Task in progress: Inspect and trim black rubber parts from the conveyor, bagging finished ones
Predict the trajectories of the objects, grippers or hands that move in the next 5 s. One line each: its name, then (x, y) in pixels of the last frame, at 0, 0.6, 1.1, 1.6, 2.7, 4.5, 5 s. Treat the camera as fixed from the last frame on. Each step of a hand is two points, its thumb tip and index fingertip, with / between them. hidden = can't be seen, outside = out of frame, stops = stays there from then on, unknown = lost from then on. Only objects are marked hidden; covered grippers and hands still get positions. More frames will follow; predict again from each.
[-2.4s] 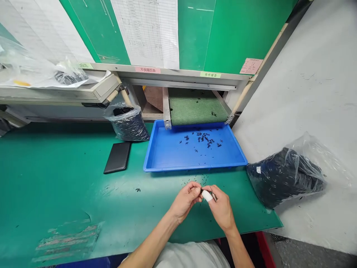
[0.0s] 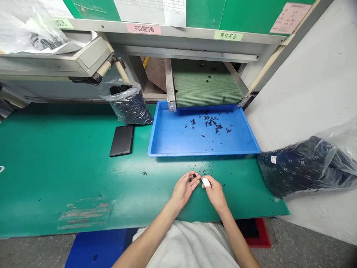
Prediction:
small black rubber part: (194, 177) (196, 182) (196, 179) (199, 183) (192, 174) hidden hidden
left hand: (190, 172)/(194, 173) (192, 174)/(200, 177) (195, 177)/(199, 177) (197, 178)/(201, 179) (191, 172)/(194, 172) (179, 96)/(178, 96) (189, 100)/(185, 100)
right hand: (206, 183)/(201, 181) (201, 184)/(196, 180) (208, 187)/(202, 176) (209, 188)/(200, 183) (220, 182)/(214, 178) unknown

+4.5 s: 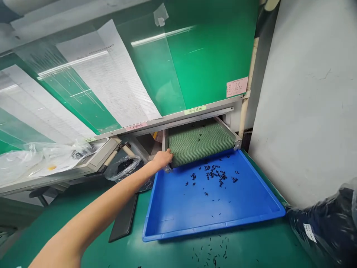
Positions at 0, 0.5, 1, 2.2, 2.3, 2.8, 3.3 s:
small black rubber part: hidden hidden (194, 206) outside outside outside outside
left hand: (172, 160)/(171, 160) (180, 163)/(175, 165) (192, 201)/(194, 204) outside outside outside (193, 267)/outside

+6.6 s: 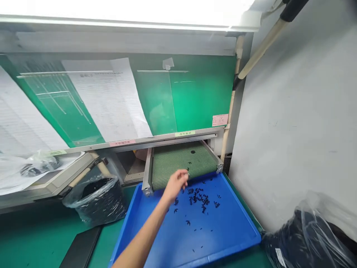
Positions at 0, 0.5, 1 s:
small black rubber part: (187, 176) (187, 239) outside

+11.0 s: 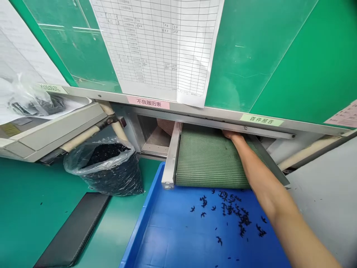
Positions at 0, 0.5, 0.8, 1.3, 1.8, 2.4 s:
right hand: (220, 124)/(220, 119) (239, 183)/(227, 175) outside outside outside outside

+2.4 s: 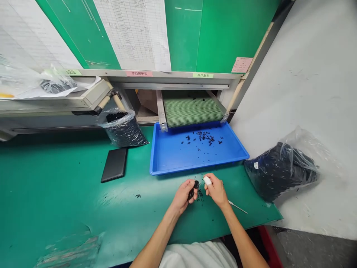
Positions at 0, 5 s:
right hand: (206, 180)/(202, 179) (206, 104)/(203, 102)

